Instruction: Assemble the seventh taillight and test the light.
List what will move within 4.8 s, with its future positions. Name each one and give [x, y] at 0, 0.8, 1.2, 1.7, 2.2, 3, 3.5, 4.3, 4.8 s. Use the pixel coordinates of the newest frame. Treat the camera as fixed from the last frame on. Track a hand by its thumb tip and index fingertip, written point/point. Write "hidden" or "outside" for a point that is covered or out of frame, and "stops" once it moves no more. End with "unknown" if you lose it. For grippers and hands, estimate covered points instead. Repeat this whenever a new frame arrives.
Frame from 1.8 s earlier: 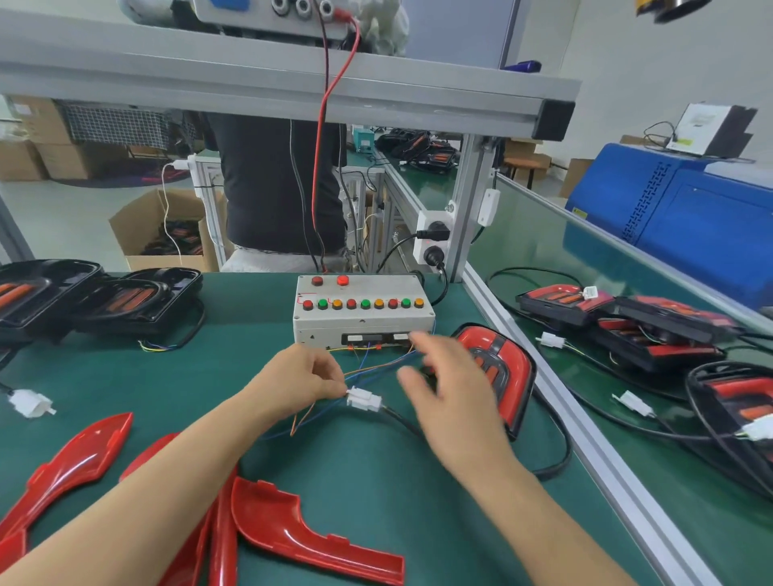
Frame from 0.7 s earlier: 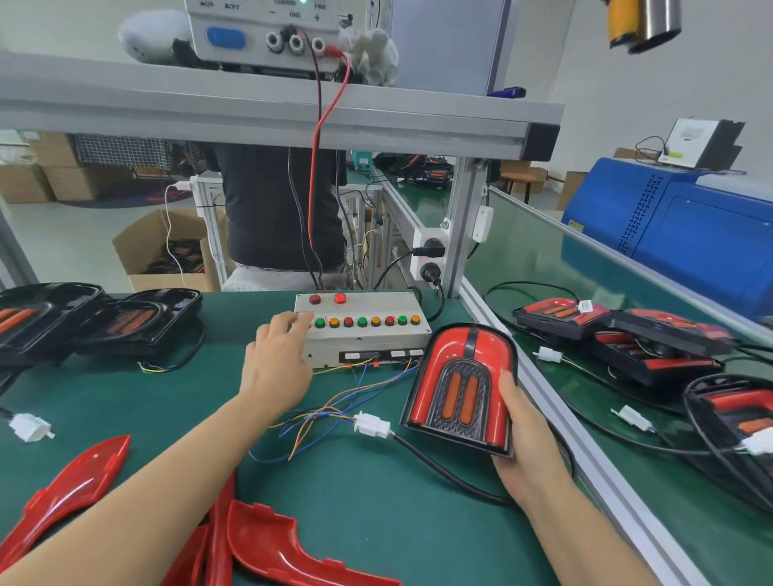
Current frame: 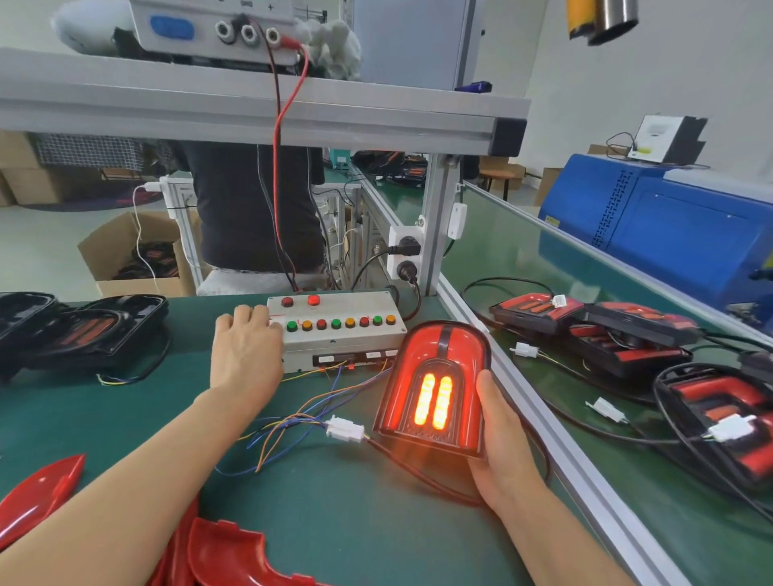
left hand: [273, 340]/[276, 331] [378, 358]/[385, 310] [378, 362]/[373, 310] [382, 363]/[378, 314] [361, 370]/[376, 313] [363, 351]/[380, 308] [360, 347]/[382, 309] [349, 344]/[377, 307] [332, 441]/[354, 418]
right hand: [479, 372]/[453, 366] [483, 374]/[451, 367] [486, 372]/[453, 364] [490, 374]/[455, 367] [492, 373]/[461, 367] [495, 374]/[457, 367] [496, 376]/[460, 369] [489, 374]/[457, 368] [471, 369]/[457, 385]

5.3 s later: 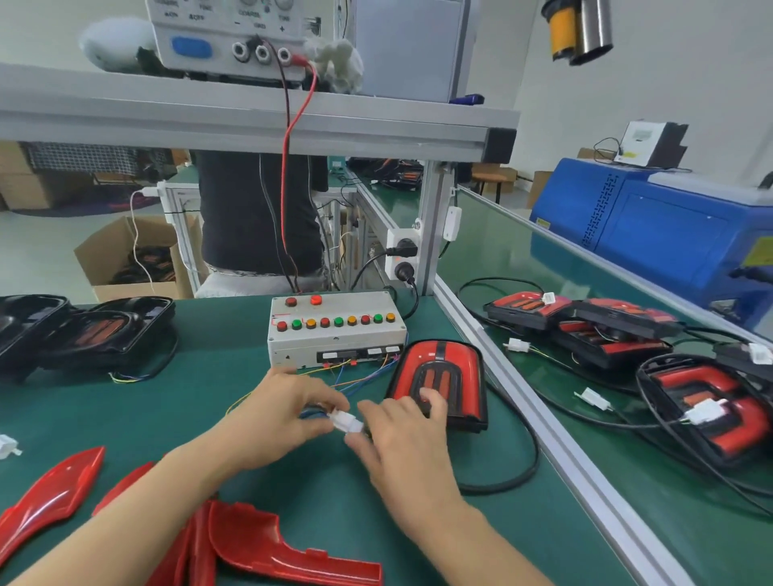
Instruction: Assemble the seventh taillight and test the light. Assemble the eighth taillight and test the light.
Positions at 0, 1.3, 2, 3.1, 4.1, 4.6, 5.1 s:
red and black taillight with cable: [440, 382] [443, 380] [440, 382] [571, 260] [534, 287] [548, 283] [548, 283]
white test connector with coloured wires: [341, 419] hidden hidden hidden hidden [341, 448] [341, 448]
left hand: [334, 415]/[352, 401] [423, 389]/[404, 364] [435, 374]/[403, 382] [408, 431]/[411, 413] [410, 433]/[414, 413] [316, 356]/[337, 355] [127, 347]/[129, 301]
right hand: [345, 443]/[361, 427] [453, 366]/[477, 379] [429, 411]/[449, 388] [578, 269]/[606, 267] [530, 264]/[547, 250] [375, 419]/[361, 423] [372, 426]/[359, 424]

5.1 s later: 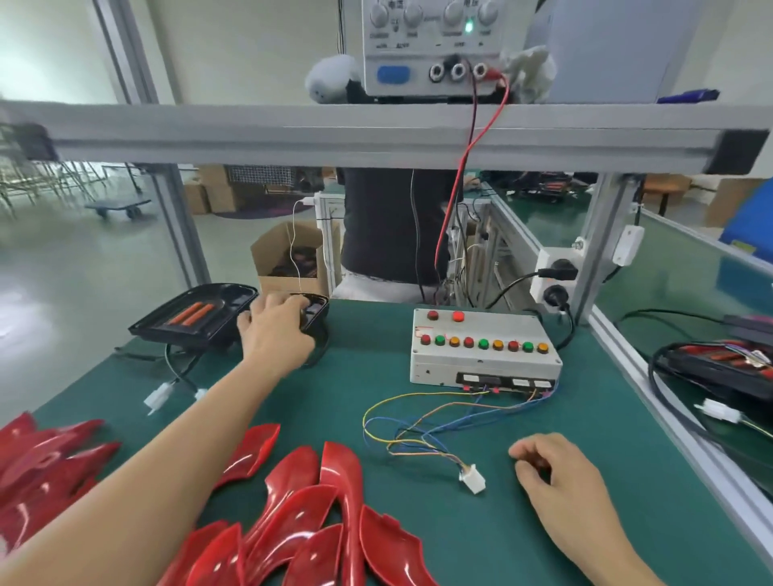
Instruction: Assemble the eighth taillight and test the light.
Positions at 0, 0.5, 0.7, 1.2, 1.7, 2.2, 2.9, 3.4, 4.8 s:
black taillight housing with cable: [193, 313] [197, 307] [220, 278] [455, 323] [587, 407] [592, 474] [576, 464] [576, 464] [556, 486]
curved red lens cover: [394, 553] [394, 553] [394, 553] [394, 553] [394, 553] [402, 543] [434, 430] [565, 407] [581, 436]
left hand: [298, 339]/[302, 299] [218, 340]/[206, 314] [205, 304]/[188, 292] [456, 400]/[456, 362] [390, 463]/[406, 454] [404, 561]/outside [416, 396]/[417, 400] [548, 342]/[550, 364] [557, 376]/[544, 388]
right hand: [518, 469]/[507, 465] [516, 471]/[507, 466] [516, 470]/[506, 467] [483, 380]/[465, 355] [618, 394]/[579, 391] [612, 450]/[580, 470] [601, 417]/[592, 389] [607, 494]/[581, 402] [605, 498]/[599, 452]

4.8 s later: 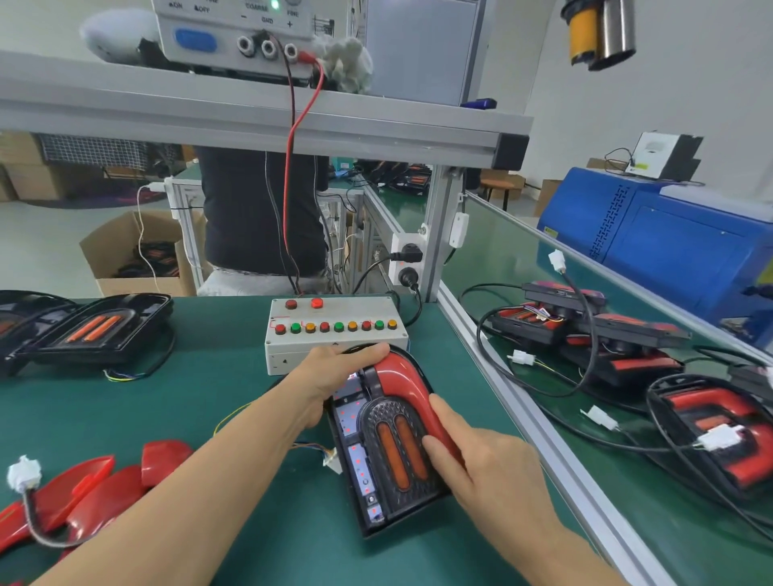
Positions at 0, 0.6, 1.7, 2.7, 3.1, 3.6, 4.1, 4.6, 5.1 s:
black taillight housing with cable: [393, 443] [394, 442] [399, 422] [393, 423] [396, 422] [388, 426] [369, 417] [369, 417] [404, 422]
curved red lens cover: hidden hidden hidden outside outside outside [112, 311] [348, 371] [426, 384]
left hand: [392, 346]/[386, 359] [390, 353]/[385, 363] [102, 366]/[119, 355] outside outside [16, 460]/outside [60, 244]/[71, 214] [335, 310]/[338, 308] [370, 361]/[375, 377]
right hand: [426, 444]/[424, 406] [417, 439]/[409, 440] [430, 412]/[427, 411] [428, 413]/[432, 414] [430, 415]/[424, 420] [429, 416]/[429, 419] [419, 388]/[429, 354] [343, 439]/[348, 354] [425, 407]/[420, 366]

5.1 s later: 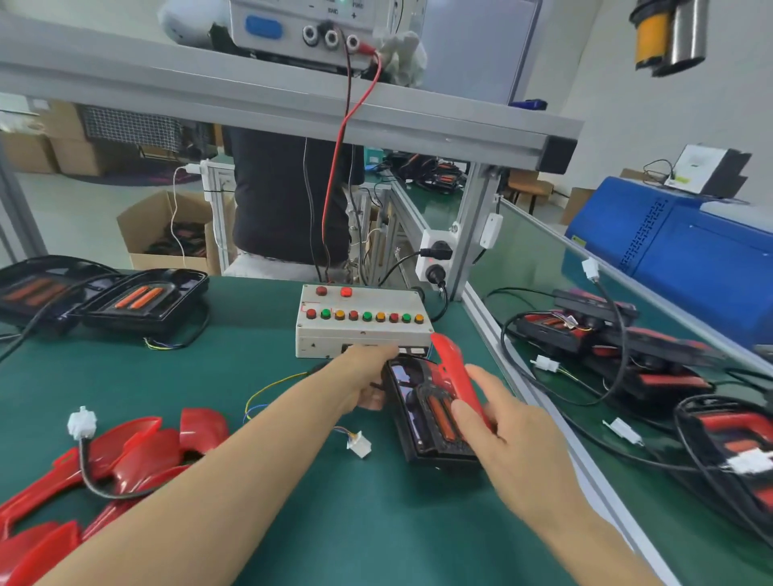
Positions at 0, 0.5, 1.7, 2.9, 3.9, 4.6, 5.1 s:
black taillight housing with cable: [432, 413] [433, 416] [442, 396] [435, 395] [422, 399] [428, 405] [439, 388]
curved red lens cover: [452, 386] [458, 387] [467, 364] [462, 365] [447, 371] [451, 374] [467, 360]
curved red lens cover: [459, 377] [408, 401] [400, 397] [396, 393] [392, 397] [394, 402] [404, 378]
left hand: [398, 352]/[401, 368] [393, 349]/[407, 354] [400, 339]/[400, 337] [429, 414]/[411, 366] [361, 340]/[405, 359] [380, 349]/[394, 358] [427, 438]/[433, 423]
right hand: [456, 400]/[451, 361] [407, 452]/[407, 410] [431, 458]/[406, 447] [425, 470]/[401, 446] [396, 456]/[404, 424] [413, 471]/[397, 460] [418, 450]/[401, 422]

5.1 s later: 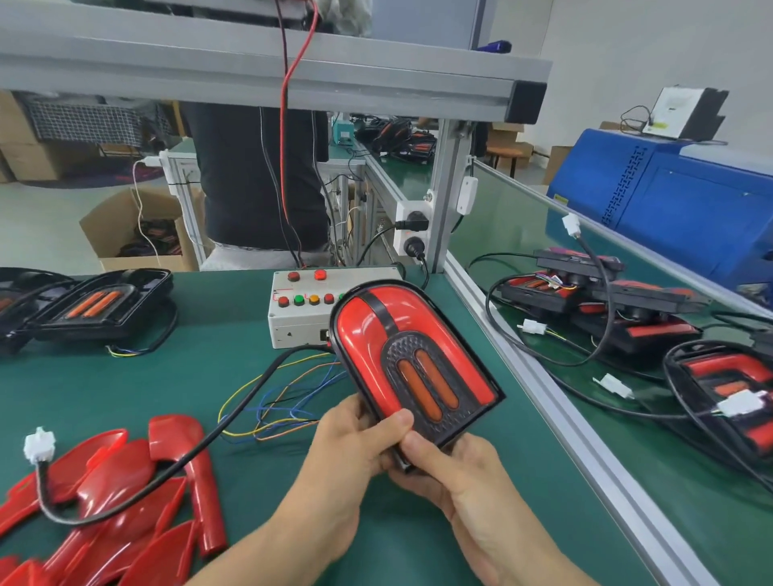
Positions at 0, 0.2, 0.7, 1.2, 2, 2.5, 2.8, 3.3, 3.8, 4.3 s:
black taillight housing with cable: [414, 367] [419, 378] [423, 367] [467, 372] [476, 373] [469, 381] [443, 395] stops
curved red lens cover: [440, 335] [444, 348] [458, 340] [512, 366] [508, 357] [496, 367] hidden hidden hidden hidden
curved red lens cover: [368, 362] [373, 375] [377, 365] [426, 335] [432, 369] [427, 377] [421, 390] [421, 390] hidden hidden
white test connector with coloured wires: [341, 437] [341, 437] [341, 437] [341, 437] [341, 437] [341, 437] [341, 437] [341, 437] [318, 375] [315, 368]
left hand: [409, 418]/[415, 402] [409, 417]/[415, 408] [401, 400]/[411, 365] [407, 343]/[439, 357] [221, 376]/[262, 331] [302, 423]/[340, 396] [324, 416]/[355, 398] [313, 399]/[337, 371] [306, 366]/[317, 374] [300, 357]/[310, 372]
right hand: [397, 434]/[379, 406] [395, 439]/[377, 431] [535, 369]/[479, 373] [529, 344]/[451, 333] [491, 344]/[464, 354] [487, 334]/[502, 333] [430, 300]/[415, 280] [367, 316]/[355, 319] [352, 379]/[354, 382] [344, 377]/[344, 374]

